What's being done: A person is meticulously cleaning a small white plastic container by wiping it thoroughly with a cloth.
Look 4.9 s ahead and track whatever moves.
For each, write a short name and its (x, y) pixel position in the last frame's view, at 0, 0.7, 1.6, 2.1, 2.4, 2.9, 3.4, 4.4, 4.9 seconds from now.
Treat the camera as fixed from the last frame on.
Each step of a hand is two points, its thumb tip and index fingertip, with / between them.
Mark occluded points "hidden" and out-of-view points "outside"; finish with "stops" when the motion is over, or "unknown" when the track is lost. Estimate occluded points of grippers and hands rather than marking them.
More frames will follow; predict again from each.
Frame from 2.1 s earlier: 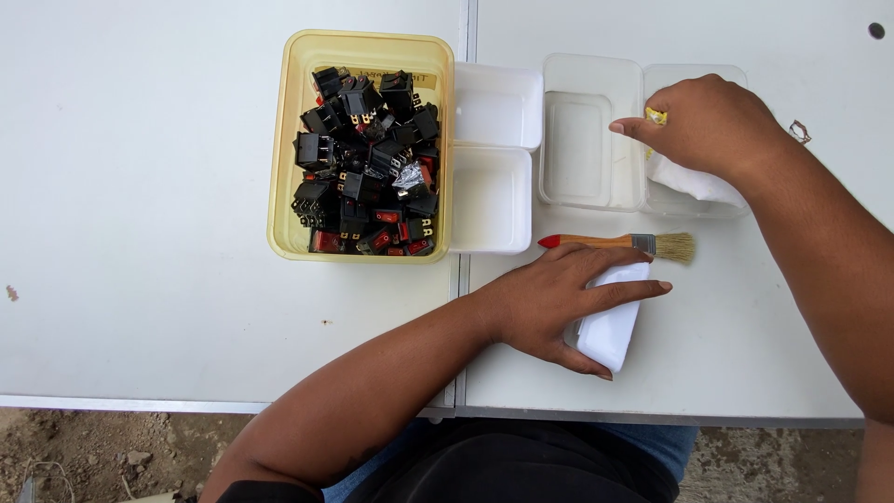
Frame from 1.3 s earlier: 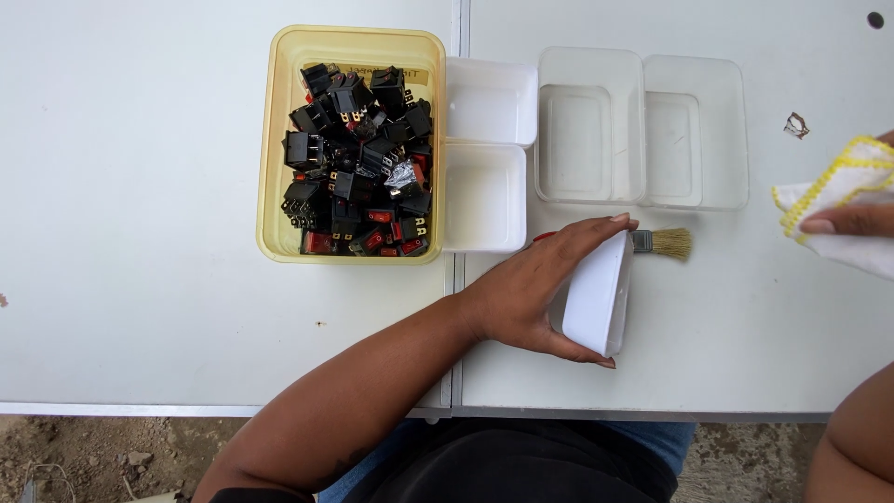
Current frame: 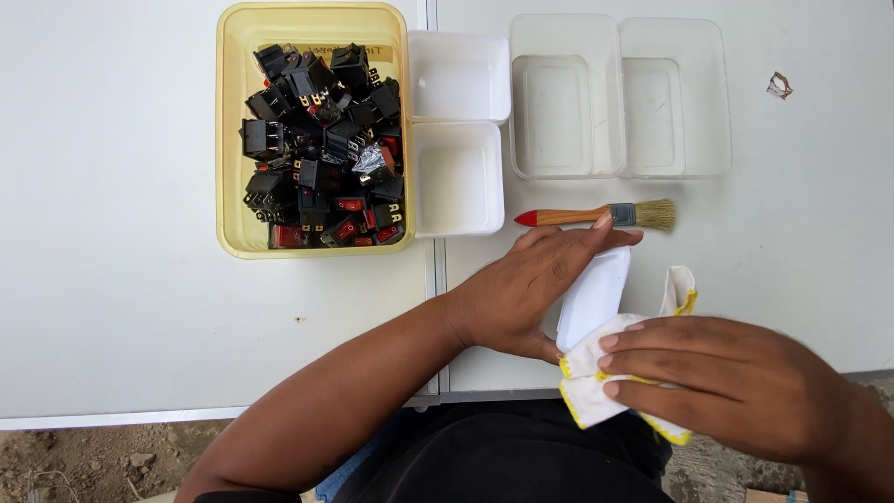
small white plastic container: (594, 298) (593, 321) (601, 291) (606, 333) (605, 341) (614, 308) (626, 341) (564, 280) (585, 302)
white cloth with yellow trim: (624, 363) (631, 361) (630, 361) (704, 314) (789, 298) (584, 410) (688, 357) (630, 324) (626, 263)
left hand: (593, 364)/(608, 220) (591, 367)/(609, 290) (606, 295)/(645, 287) (609, 368)/(629, 351) (598, 420)/(596, 331) (565, 325)/(582, 246) (594, 351)/(615, 313) (597, 365)/(608, 366) (603, 381)/(592, 380)
right hand: (659, 398)/(622, 376) (621, 357)/(593, 346) (607, 327)/(600, 314) (748, 273)/(739, 246) (841, 291)/(862, 258) (674, 330)/(621, 295) (671, 370)/(679, 316) (648, 363)/(624, 317) (636, 301)/(611, 247)

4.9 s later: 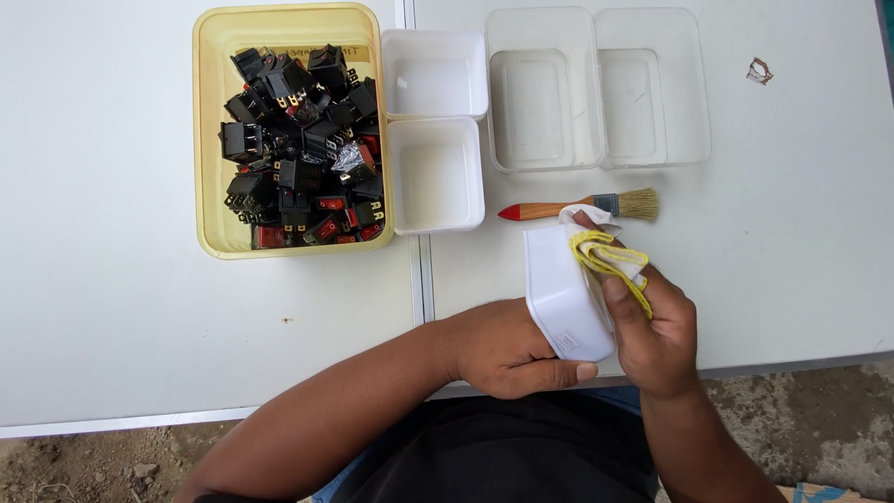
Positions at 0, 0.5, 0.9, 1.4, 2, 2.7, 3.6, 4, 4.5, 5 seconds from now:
small white plastic container: (566, 295) (547, 294) (560, 318) (576, 346) (578, 296) (603, 286) (668, 306) (585, 266) (585, 236) (575, 213)
white cloth with yellow trim: (605, 256) (596, 321) (593, 321) (576, 256) (622, 289) (663, 313) (757, 276) (639, 265) (653, 233) (621, 250)
left hand: (583, 373)/(575, 372) (581, 391)/(611, 389) (587, 404)/(611, 391) (582, 392)/(583, 382) (557, 326)/(547, 343) (569, 323)/(559, 333) (555, 283)/(589, 324) (553, 259)/(577, 239) (565, 286)/(577, 277) (562, 285)/(577, 274)
right hand: (614, 292)/(592, 240) (665, 367)/(580, 341) (672, 392)/(570, 340) (621, 316)/(582, 249) (578, 368)/(599, 289) (628, 335)/(658, 322) (719, 278)/(761, 284) (627, 269)/(657, 249) (650, 265)/(650, 226) (613, 317)/(610, 268)

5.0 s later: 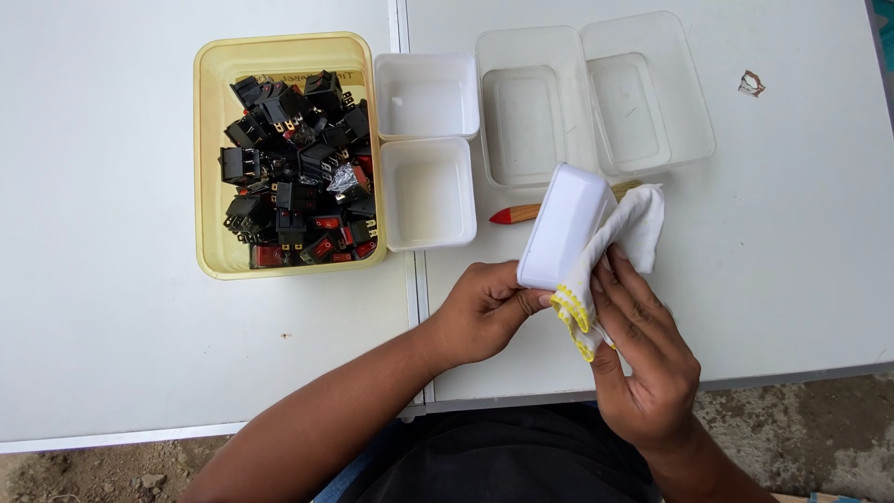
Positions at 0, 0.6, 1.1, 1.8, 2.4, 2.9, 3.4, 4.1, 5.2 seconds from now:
small white plastic container: (566, 228) (613, 307) (609, 297) (631, 302) (640, 310) (620, 300) (601, 259) (595, 270) (600, 286)
white cloth with yellow trim: (609, 265) (656, 252) (664, 296) (669, 233) (701, 277) (699, 287) (613, 342) (647, 300) (649, 301)
left hand: (555, 299)/(570, 288) (560, 346)/(585, 357) (548, 346)/(598, 348) (583, 350)/(623, 343) (583, 356)/(628, 351) (556, 342)/(598, 342) (532, 330)/(587, 330) (532, 323)/(583, 323) (540, 332)/(581, 330)
right hand: (603, 331)/(600, 283) (668, 303)/(666, 253) (658, 374)/(658, 318) (706, 261)/(643, 227) (753, 325)/(710, 251) (694, 341)/(686, 291) (598, 414)/(592, 350) (643, 343)/(634, 302) (636, 328)/(640, 284)

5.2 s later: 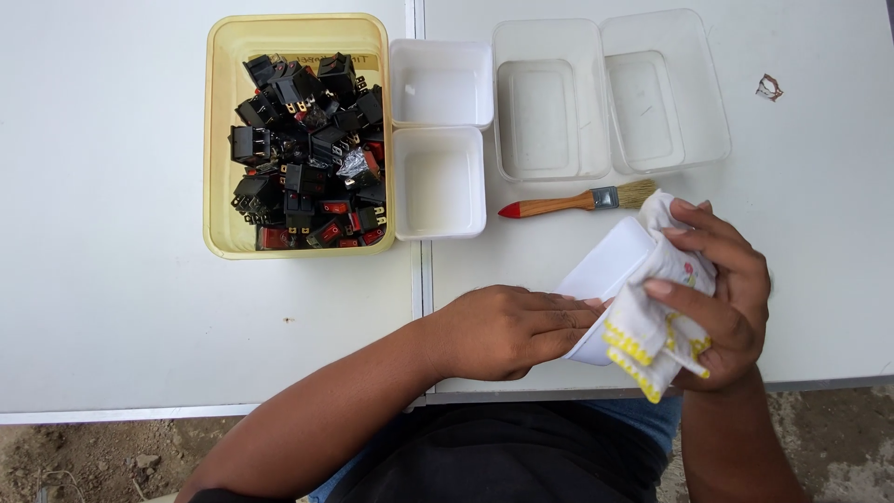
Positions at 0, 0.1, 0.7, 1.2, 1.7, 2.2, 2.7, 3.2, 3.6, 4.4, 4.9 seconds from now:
small white plastic container: (608, 284) (614, 282) (630, 284) (621, 280) (612, 290) (639, 293) (623, 284) (611, 253) (607, 263) (609, 271) (619, 266)
white cloth with yellow trim: (659, 300) (701, 265) (696, 218) (646, 331) (677, 285) (682, 260) (688, 267) (661, 377) (650, 298) (685, 274) (622, 349)
left hand: (544, 328)/(586, 327) (549, 326)/(592, 325) (545, 322)/(607, 316) (549, 339)/(601, 342) (547, 338)/(594, 327) (585, 344)/(630, 336) (573, 332)/(610, 324) (529, 309)/(590, 290) (535, 326)/(594, 302) (542, 331)/(596, 304) (542, 333)/(593, 309)
right hand: (645, 327)/(651, 282) (683, 304)/(688, 235) (721, 247)/(678, 199) (619, 428)/(605, 353) (687, 262)/(649, 227) (691, 256)/(663, 248) (666, 317)/(700, 268) (691, 351)/(689, 324) (686, 270)/(674, 287) (639, 315)/(670, 295) (585, 359)/(586, 352)

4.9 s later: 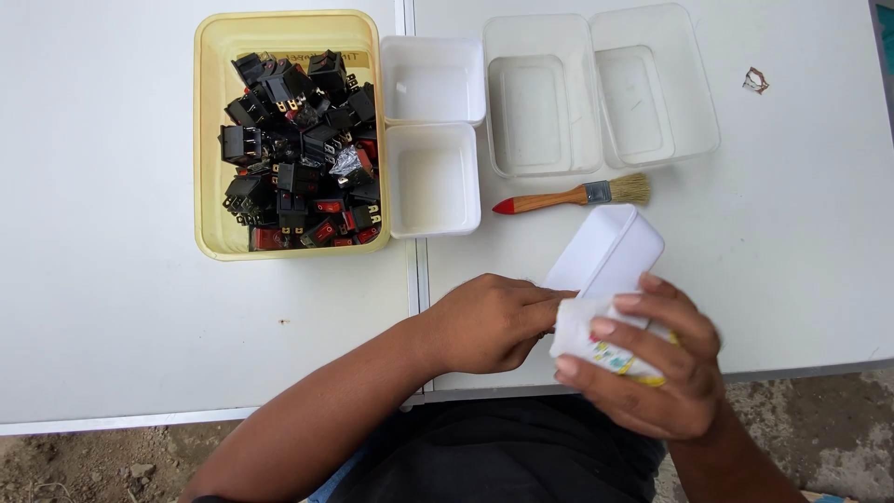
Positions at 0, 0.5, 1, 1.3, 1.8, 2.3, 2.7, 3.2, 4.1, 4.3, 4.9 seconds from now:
small white plastic container: (608, 258) (591, 266) (596, 254) (596, 249) (597, 255) (615, 271) (623, 274) (626, 275) (653, 309) (654, 313) (628, 250)
white cloth with yellow trim: (612, 340) (658, 264) (586, 334) (584, 325) (677, 193) (680, 219) (671, 208) (724, 267) (577, 270) (706, 234) (679, 241)
left hand: (534, 328)/(583, 302) (526, 318)/(573, 299) (528, 317)/(566, 303) (529, 315)/(569, 300) (525, 308)/(571, 293) (529, 320)/(590, 309) (554, 320)/(600, 311) (566, 327)/(605, 317) (589, 354)/(625, 350) (594, 354)/(628, 350) (559, 302)/(591, 299)
right hand: (576, 351)/(576, 344) (601, 303)/(617, 281) (556, 343)/(560, 326) (559, 327)/(566, 312) (657, 232)/(659, 203) (704, 257)/(698, 230) (704, 248)/(696, 223) (738, 297)/(726, 264) (687, 254)/(676, 253) (727, 260)/(707, 252) unknown

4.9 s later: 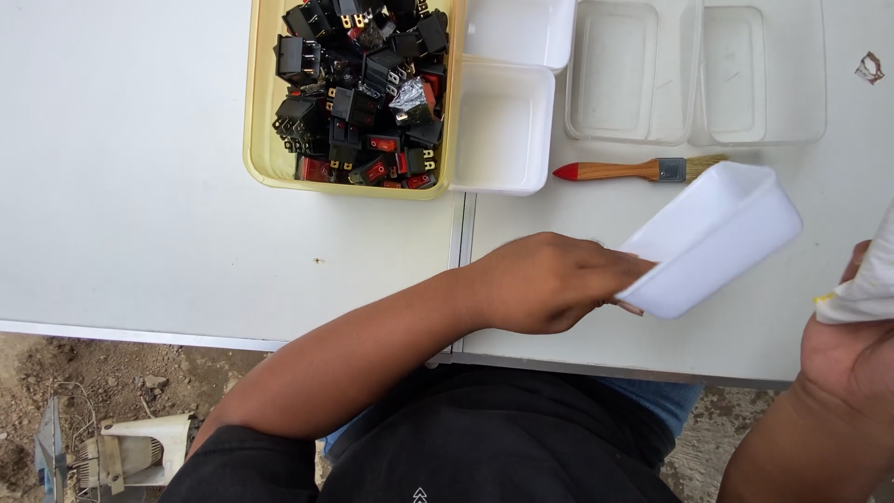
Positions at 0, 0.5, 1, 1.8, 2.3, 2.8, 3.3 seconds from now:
small white plastic container: (705, 239) (664, 225) (662, 216) (669, 222) (649, 192) (635, 161) (635, 174)
white cloth with yellow trim: (766, 237) (740, 241) (709, 271) (794, 191) (656, 298) (639, 271) (623, 278)
left hand: (613, 285)/(653, 287) (617, 279)/(634, 270) (618, 276)/(627, 271) (617, 277)/(621, 275) (602, 250)/(615, 241) (600, 224)/(616, 210) (572, 201)/(590, 224)

